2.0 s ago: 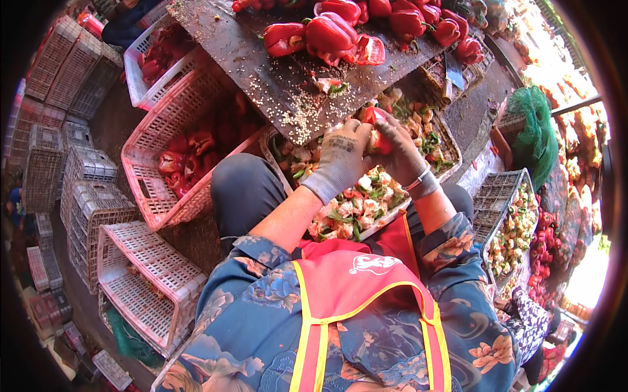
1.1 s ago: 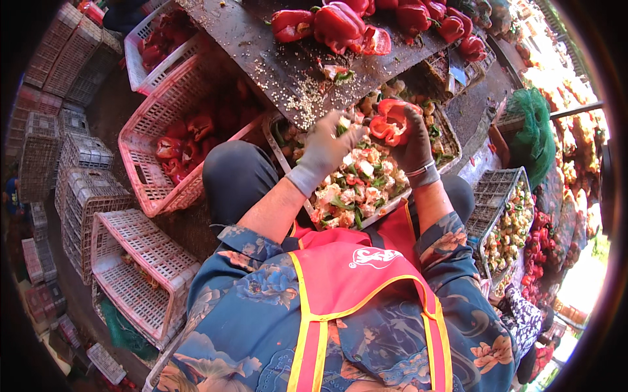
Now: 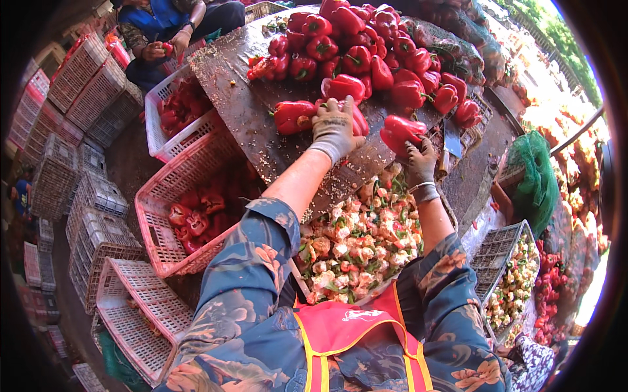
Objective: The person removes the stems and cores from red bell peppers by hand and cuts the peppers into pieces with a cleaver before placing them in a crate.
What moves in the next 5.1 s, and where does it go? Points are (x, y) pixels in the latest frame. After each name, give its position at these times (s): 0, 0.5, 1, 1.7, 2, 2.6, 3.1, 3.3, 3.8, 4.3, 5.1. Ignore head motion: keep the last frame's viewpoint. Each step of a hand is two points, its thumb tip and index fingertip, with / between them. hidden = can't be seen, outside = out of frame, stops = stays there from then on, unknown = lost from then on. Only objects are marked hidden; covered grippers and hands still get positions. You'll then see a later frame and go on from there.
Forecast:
large red bell pepper: (402, 134) (371, 168) (374, 188) (376, 192) (395, 189) (408, 202) (387, 230) (375, 243) (372, 249) (425, 229) (418, 207)
split-open red pepper: (356, 122) (334, 126) stops
left hand: (361, 141)/(347, 97) (371, 198)/(362, 139) (362, 199)/(336, 156) (371, 221)/(359, 203) (372, 208)/(367, 184) (358, 199)/(357, 185) (381, 223)/(384, 189) (371, 236)/(375, 201) (366, 229)/(364, 209) (377, 242)/(388, 219) (350, 204)/(354, 213)
right hand: (407, 140)/(410, 132) (364, 185)/(372, 157) (378, 202)/(388, 179) (366, 212)/(391, 190) (392, 202)/(412, 187) (427, 196)/(424, 177) (401, 225)/(375, 217) (387, 231)/(365, 220) (391, 240)/(374, 226) (445, 231)/(445, 220) (426, 209)/(442, 191)

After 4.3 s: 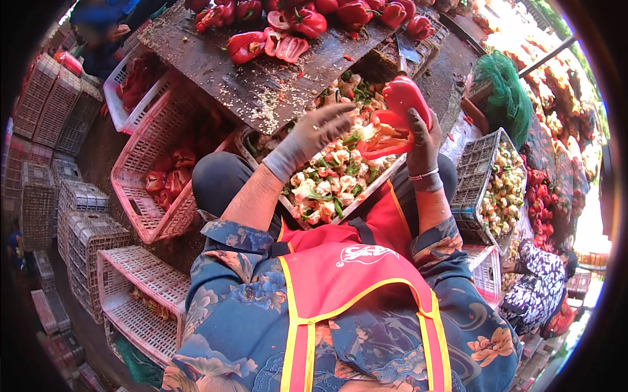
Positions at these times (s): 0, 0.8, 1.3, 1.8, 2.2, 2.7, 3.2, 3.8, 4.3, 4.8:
large red bell pepper: (395, 120) (379, 96) (174, 122) hidden hidden hidden hidden hidden hidden hidden
split-open red pepper: (286, 46) (286, 46) (278, 45) (290, 25) (175, 179) (175, 179) hidden hidden hidden hidden
cut red pepper with stem: (246, 46) (246, 46) (246, 46) (246, 46) (258, 51) (294, 79) (377, 77) (348, 98) (332, 125) (337, 130)
left hand: (345, 125)/(353, 107) (314, 108)/(320, 118) (348, 142)/(341, 123) (346, 171)/(343, 152) (332, 154)/(327, 132) (287, 88)/(269, 86) (294, 103)/(295, 87) (270, 99)/(296, 104) (338, 149)/(329, 126) (345, 139)/(339, 122)
right hand: (414, 110)/(412, 104) (388, 91)/(400, 73) (275, 63)/(280, 45) (293, 28)/(292, 20) (255, 56)/(250, 36) (293, 82)/(295, 69) (385, 81)/(370, 77) (341, 110)/(352, 85) (323, 129)/(317, 109) (336, 128)/(331, 121)

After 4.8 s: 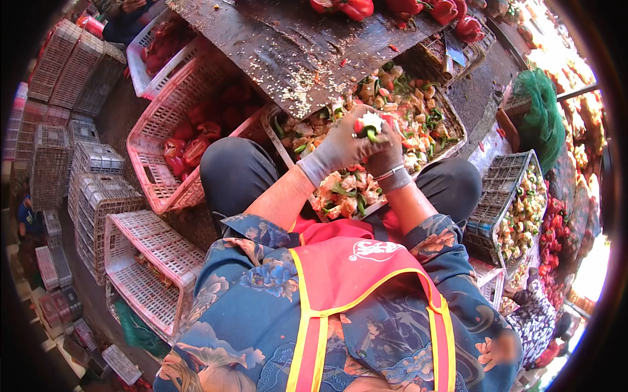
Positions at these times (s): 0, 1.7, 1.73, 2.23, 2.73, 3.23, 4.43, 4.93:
round red bell pepper: (356, 8) (354, 5) (351, 9) (335, 93) (368, 100) (370, 130) (374, 144) (323, 118)
left hand: (381, 138)/(378, 117) (289, 71)/(293, 63) (293, 71)/(296, 63) (322, 72)/(330, 70) (349, 95)/(322, 71) (351, 132)/(358, 111) (381, 142)/(390, 140) (313, 113)/(340, 117)
right hand: (372, 122)/(368, 113) (352, 19)/outside (351, 20)/outside (337, 125)/(352, 71) (400, 98)/(383, 87) (379, 123)/(368, 104) (375, 163)/(382, 120) (347, 137)/(333, 100)

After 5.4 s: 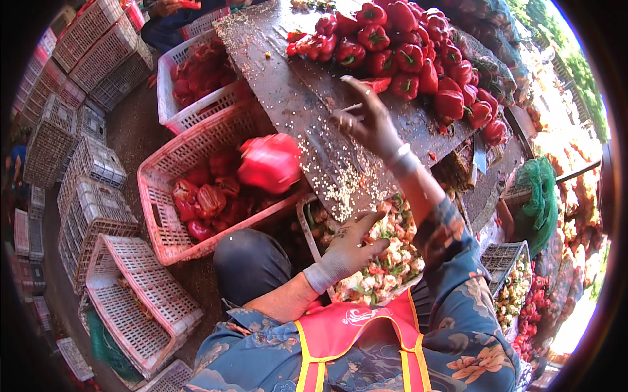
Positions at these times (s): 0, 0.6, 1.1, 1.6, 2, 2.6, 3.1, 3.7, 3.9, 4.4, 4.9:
red pepper half: (375, 85) (379, 202) (397, 241) (404, 254) (418, 174) hidden hidden hidden hidden hidden hidden
lobed red bell pepper: (448, 105) (448, 105) (448, 105) (448, 105) (448, 105) (440, 103) (415, 148) (396, 202) (399, 200) (415, 215) (427, 205)
left hand: (380, 242)/(376, 212) (372, 223)/(370, 186) (398, 269)/(395, 256) (403, 250)/(400, 248) (403, 254)/(402, 229) (410, 252)/(414, 230) (408, 200)/(397, 172) (407, 209)/(397, 182) (410, 204)/(400, 184) (419, 212)/(423, 210) (412, 209)/(415, 198)
right hand: (337, 119)/(346, 84) (377, 215)/(376, 199) (384, 247)/(387, 223) (403, 239)/(405, 230) (441, 175)/(444, 149) (442, 114)/(453, 90) (429, 152)/(422, 146) (389, 231)/(405, 190) (392, 223)/(402, 202) (425, 239)/(419, 221) (439, 226)/(432, 209)

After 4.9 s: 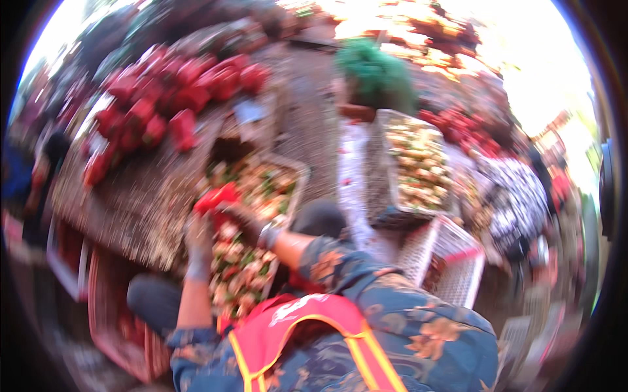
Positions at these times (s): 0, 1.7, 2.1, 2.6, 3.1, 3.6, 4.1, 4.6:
lobed red bell pepper: (216, 199) (276, 196) (195, 234) (121, 313) hidden hidden hidden hidden
ribbed red bell pepper: (253, 77) (253, 77) (253, 77) (253, 77) (253, 77) (253, 77) (262, 84) (241, 88)
left hand: (204, 214)/(208, 202) (241, 234)/(237, 208) (183, 239)/(195, 224) (91, 268)/(87, 264) (173, 155)/(170, 148) (252, 100)/(255, 75) (251, 87)/(261, 70) (231, 94)/(232, 77)
right hand: (219, 208)/(210, 201) (274, 190)/(280, 181) (208, 271)/(192, 226) (222, 207)/(214, 183) (246, 228)/(243, 209) (259, 236)/(256, 226) (264, 236)/(252, 218) (263, 231)/(258, 215)

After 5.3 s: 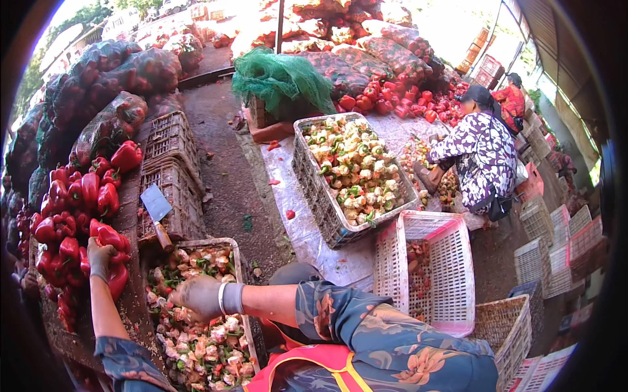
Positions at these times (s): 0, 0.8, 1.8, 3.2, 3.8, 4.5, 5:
ribbed red bell pepper: (109, 238) (144, 284) (147, 319) hidden hidden hidden hidden
elongated red bell pepper: (117, 279) (117, 279) (117, 279) (141, 302) (142, 285) (148, 268) outside
left hand: (110, 249)/(102, 238) (151, 290)/(138, 280) (149, 348)/(134, 342) (131, 324)/(125, 309) (117, 339)/(123, 315) (188, 345)/(165, 327) outside/(108, 391)
right hand: (191, 316)/(172, 297) (161, 279)/(158, 256) (142, 288)/(138, 276) (125, 306)/(124, 295) (123, 275)/(123, 278) (130, 256)/(131, 261) (139, 342)/(132, 328)

